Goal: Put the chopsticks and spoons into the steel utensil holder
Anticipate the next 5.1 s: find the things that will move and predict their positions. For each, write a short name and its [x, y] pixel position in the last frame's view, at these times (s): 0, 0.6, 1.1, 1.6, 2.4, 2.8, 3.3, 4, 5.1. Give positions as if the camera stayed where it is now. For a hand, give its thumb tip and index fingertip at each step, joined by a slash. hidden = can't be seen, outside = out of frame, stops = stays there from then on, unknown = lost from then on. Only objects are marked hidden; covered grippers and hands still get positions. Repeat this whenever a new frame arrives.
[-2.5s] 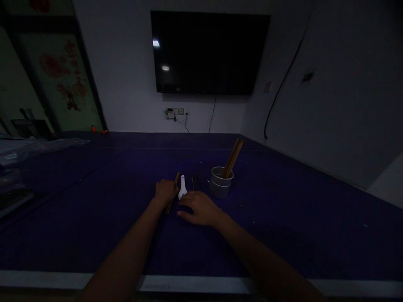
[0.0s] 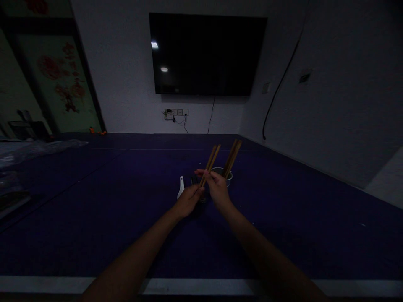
wooden chopsticks: [206, 174] [214, 169] [253, 159] [235, 164] [233, 166] [233, 166] [232, 166] [233, 167] [235, 170]
left hand: [204, 187]/[203, 198] [202, 185]/[201, 190] [195, 185]/[196, 183] [197, 187]/[198, 185] [197, 189]/[198, 185] [197, 190]/[199, 185] [191, 186]/[192, 183] [183, 186]/[177, 191] [186, 190]/[178, 193]
right hand: [204, 170]/[197, 172] [211, 168]/[206, 174] [249, 156]/[242, 160] [232, 163]/[231, 171] [231, 162]/[233, 169] [231, 162]/[233, 168] [229, 164]/[231, 168] [224, 165]/[223, 175] [222, 166]/[225, 171]

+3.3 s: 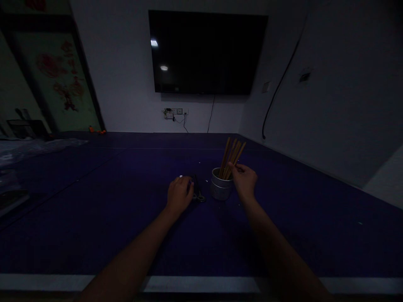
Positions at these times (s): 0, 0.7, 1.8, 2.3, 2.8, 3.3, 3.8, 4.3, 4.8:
white soup spoon: [181, 177] [181, 177] [181, 177] [181, 177] [181, 177] [181, 177] [181, 177] [183, 187] [182, 177]
left hand: [192, 184]/[193, 181] [184, 185]/[178, 190] [186, 188]/[179, 192] [186, 188]/[179, 192] [186, 188]/[179, 193] [186, 188]/[179, 192] [186, 188]/[179, 192] [187, 188]/[179, 192] [182, 178]/[180, 181]
right hand: [230, 162]/[232, 166] [225, 164]/[223, 174] [222, 164]/[225, 170] [230, 163]/[228, 167] [234, 161]/[235, 166] [231, 160]/[231, 165] [229, 162]/[230, 162] [240, 159]/[234, 158] [193, 184]/[191, 181]

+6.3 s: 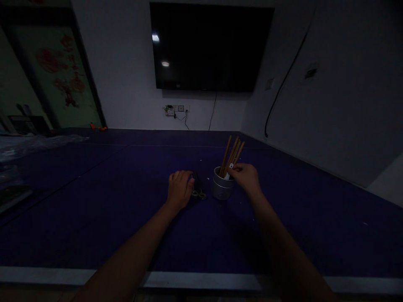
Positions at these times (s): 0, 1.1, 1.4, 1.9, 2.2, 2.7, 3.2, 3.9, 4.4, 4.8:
long metal spoon: [195, 190] [195, 190] [195, 190] [195, 190] [195, 190] [195, 190] [195, 190] [197, 179] [199, 179] [195, 175]
left hand: [193, 179]/[194, 175] [195, 179]/[195, 176] [195, 179]/[195, 176] [195, 183]/[190, 185] [200, 190]/[192, 190] [207, 196]/[192, 192] [207, 197]/[192, 193] [191, 193]/[190, 193] [188, 192]/[187, 193] [188, 186]/[185, 188]
right hand: [228, 168]/[230, 173] [225, 167]/[229, 176] [225, 163]/[229, 175] [230, 166]/[232, 179] [229, 165]/[232, 179] [229, 166]/[227, 179] [238, 161]/[231, 160] [188, 190]/[188, 194] [183, 195]/[186, 199] [190, 188]/[189, 192]

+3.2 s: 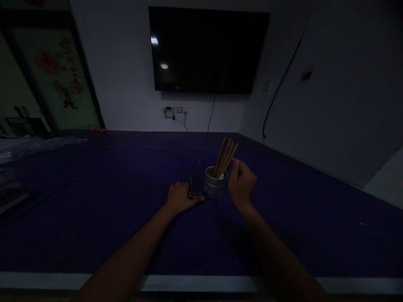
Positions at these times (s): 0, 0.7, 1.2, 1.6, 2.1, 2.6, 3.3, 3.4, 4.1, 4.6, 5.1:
long metal spoon: [191, 187] [195, 181] [196, 181] [192, 177] [206, 170] [233, 160] [228, 173] [228, 173] [230, 172] [230, 172] hidden
long metal spoon: [198, 187] [198, 187] [198, 187] [198, 187] [198, 187] [198, 187] [198, 187] [198, 187] [199, 188] [186, 163] [207, 168]
left hand: [205, 199]/[190, 194] [189, 194]/[188, 195] [186, 194]/[185, 194] [186, 188]/[183, 189] [198, 188]/[190, 186] [197, 187]/[193, 179] [201, 193]/[195, 192] [203, 198]/[196, 194] [202, 203]/[202, 201] [189, 183]/[193, 181] [203, 198]/[209, 198]
right hand: [235, 163]/[229, 162] [186, 192]/[186, 196] [181, 197]/[184, 201] [188, 190]/[187, 194] [209, 172]/[206, 170] [244, 158]/[240, 161] [233, 167]/[229, 169] [231, 168]/[227, 170] [242, 167]/[243, 161] [200, 183]/[196, 181] [211, 165]/[205, 164]

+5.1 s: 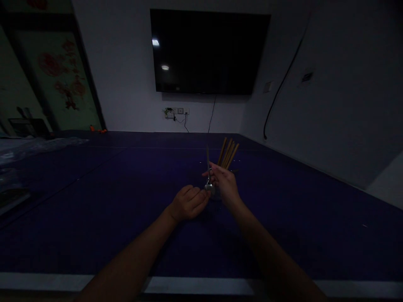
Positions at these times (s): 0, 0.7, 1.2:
long metal spoon: [208, 169] [243, 160] [229, 168]
left hand: [204, 199]/[210, 199] [194, 184]/[192, 185] [195, 186]/[189, 189]
right hand: [212, 165]/[205, 165] [237, 158]/[235, 157] [224, 163]/[221, 165]

